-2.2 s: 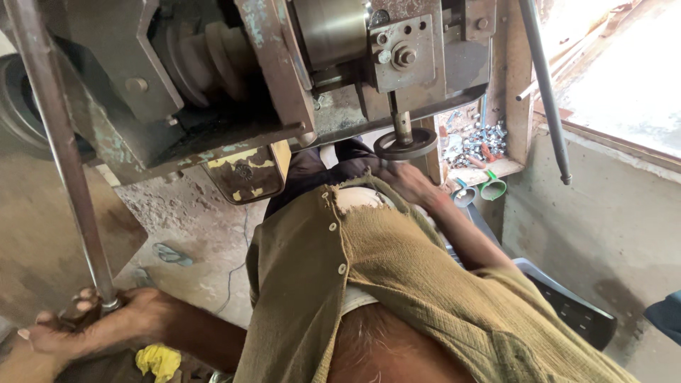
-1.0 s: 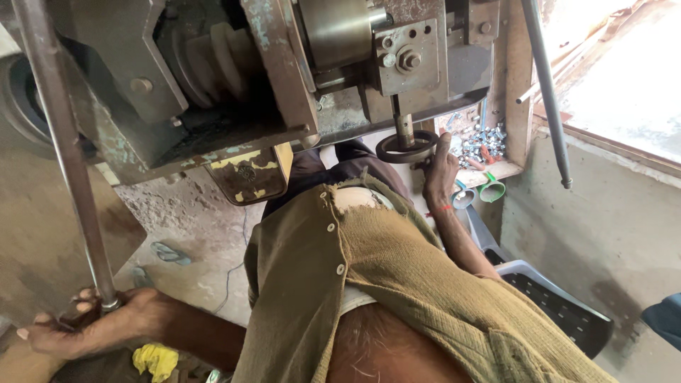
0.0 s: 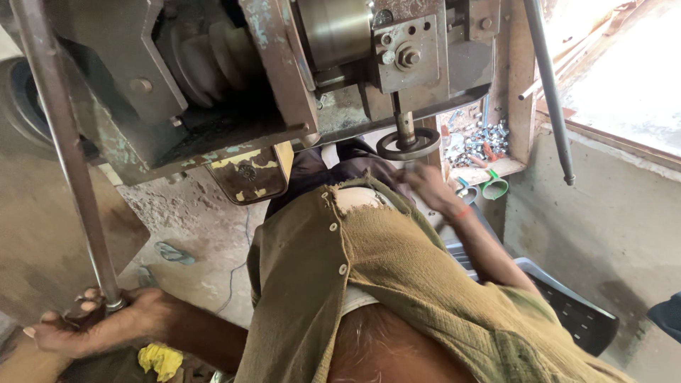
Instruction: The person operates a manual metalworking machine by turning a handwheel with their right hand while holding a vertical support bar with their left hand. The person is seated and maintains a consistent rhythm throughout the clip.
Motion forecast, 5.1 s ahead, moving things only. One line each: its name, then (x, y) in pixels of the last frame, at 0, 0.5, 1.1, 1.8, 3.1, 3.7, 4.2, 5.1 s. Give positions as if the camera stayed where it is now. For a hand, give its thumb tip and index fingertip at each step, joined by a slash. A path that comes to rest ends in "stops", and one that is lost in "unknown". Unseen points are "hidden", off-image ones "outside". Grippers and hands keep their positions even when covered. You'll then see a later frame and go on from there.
left hand: (48, 340)/(41, 314) (121, 304)/(38, 329) (38, 340)/(41, 312) (41, 337)/(49, 308) (35, 340)/(30, 317) (37, 337)/(43, 316) (39, 337)/(45, 312) (45, 338)/(37, 319)
right hand: (404, 168)/(395, 168) (381, 165)/(381, 157) (421, 146)/(407, 161) (434, 143)/(414, 159) (423, 145)/(419, 139) (448, 135)/(420, 137) (435, 145)/(412, 161) (400, 155)/(401, 155)

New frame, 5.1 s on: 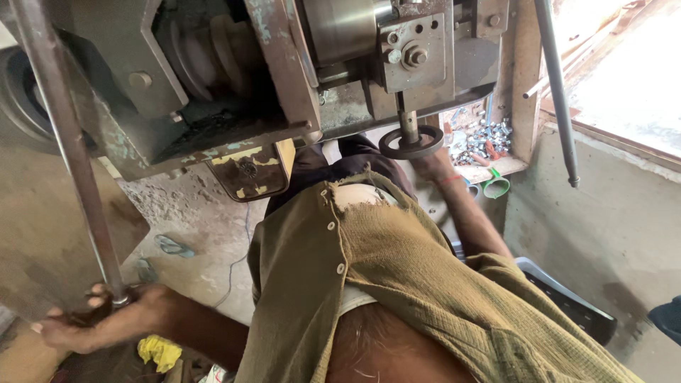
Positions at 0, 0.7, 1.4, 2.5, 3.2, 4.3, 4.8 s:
left hand: (48, 334)/(40, 315) (34, 337)/(40, 315) (38, 335)/(46, 310) (38, 333)/(33, 312) (39, 333)/(39, 310) (54, 338)/(36, 312) (29, 333)/(30, 312)
right hand: (403, 154)/(404, 154) (417, 149)/(409, 168) (451, 132)/(424, 154) (389, 167)/(390, 152) (452, 136)/(424, 140) (387, 165)/(387, 162) (407, 167)/(398, 161)

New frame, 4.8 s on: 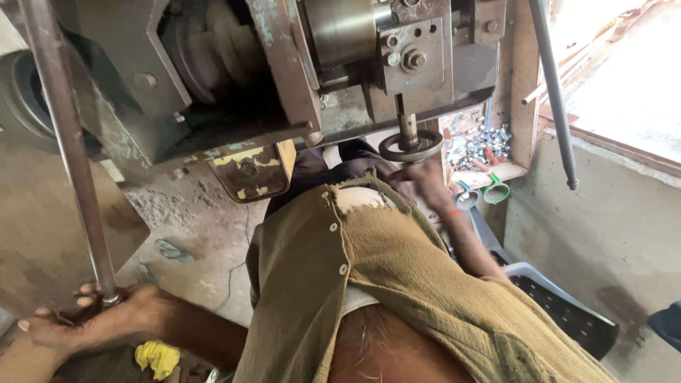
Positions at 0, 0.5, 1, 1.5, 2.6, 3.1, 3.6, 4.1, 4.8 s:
left hand: (30, 330)/(31, 310) (40, 331)/(35, 307) (37, 334)/(35, 307) (37, 334)/(27, 315) (38, 336)/(33, 314) (44, 332)/(43, 311) (43, 333)/(43, 309) (54, 328)/(39, 319) (82, 320)/(36, 329)
right hand: (407, 167)/(399, 161) (431, 144)/(417, 161) (454, 133)/(428, 135) (389, 148)/(389, 152) (398, 152)/(397, 145) (455, 134)/(426, 138) (380, 159)/(383, 164) (394, 160)/(386, 154) (409, 142)/(410, 141)

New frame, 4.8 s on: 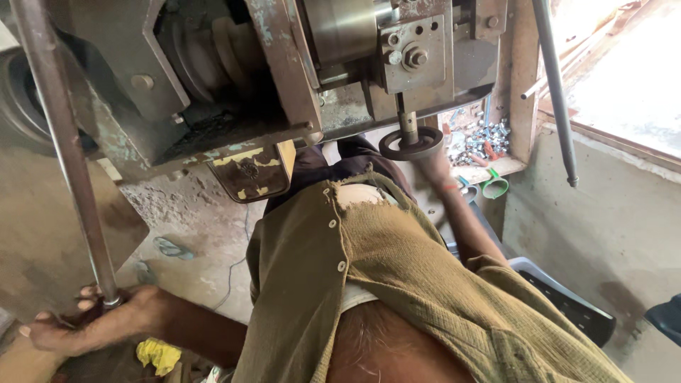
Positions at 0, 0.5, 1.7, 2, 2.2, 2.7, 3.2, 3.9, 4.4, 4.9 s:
left hand: (81, 323)/(34, 332) (43, 336)/(42, 314) (127, 297)/(53, 327) (55, 344)/(18, 336) (55, 335)/(24, 326) (37, 337)/(32, 317) (33, 340)/(37, 317) (41, 338)/(33, 320) (38, 338)/(40, 316) (39, 338)/(42, 317)
right hand: (408, 142)/(409, 141) (454, 135)/(424, 139) (397, 153)/(389, 148) (380, 155)/(384, 160) (430, 159)/(423, 157) (450, 139)/(424, 144) (453, 138)/(427, 137) (383, 165)/(382, 160) (407, 167)/(401, 160) (429, 145)/(414, 160)

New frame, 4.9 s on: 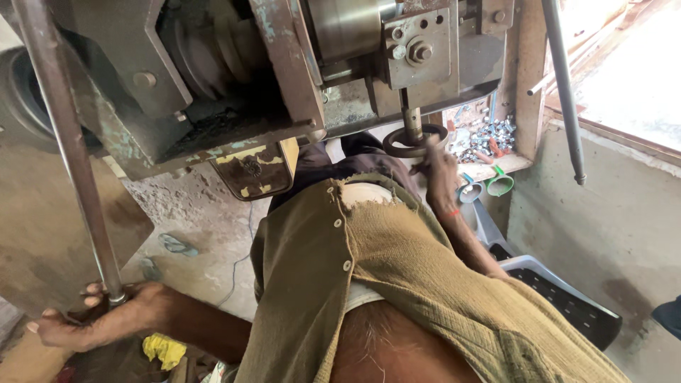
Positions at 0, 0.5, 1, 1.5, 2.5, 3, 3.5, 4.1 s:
left hand: (44, 332)/(48, 312) (44, 333)/(50, 311) (49, 331)/(46, 310) (45, 335)/(46, 313) (43, 331)/(48, 310) (44, 331)/(45, 308) (40, 329)/(45, 306) (79, 324)/(54, 310)
right hand: (433, 143)/(417, 157) (461, 129)/(432, 133) (386, 154)/(381, 156) (391, 152)/(392, 147) (452, 134)/(424, 144) (463, 128)/(429, 136) (402, 141)/(400, 145) (422, 146)/(421, 149)

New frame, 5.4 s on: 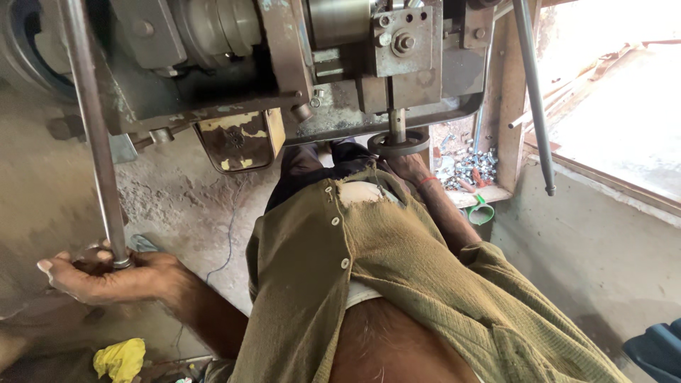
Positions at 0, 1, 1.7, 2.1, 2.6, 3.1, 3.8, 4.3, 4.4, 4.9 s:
left hand: (51, 271)/(73, 258) (60, 267)/(77, 246) (56, 268)/(80, 252) (63, 266)/(71, 249) (54, 265)/(80, 257) (71, 272)/(73, 259) outside outside outside outside
right hand: (381, 153)/(374, 147) (393, 150)/(390, 147) (380, 170)/(375, 171) (392, 150)/(386, 142) (373, 161)/(380, 148) (376, 157)/(378, 149) (374, 156)/(369, 155) (380, 156)/(379, 156) (418, 157)/(407, 163) (393, 150)/(389, 167)

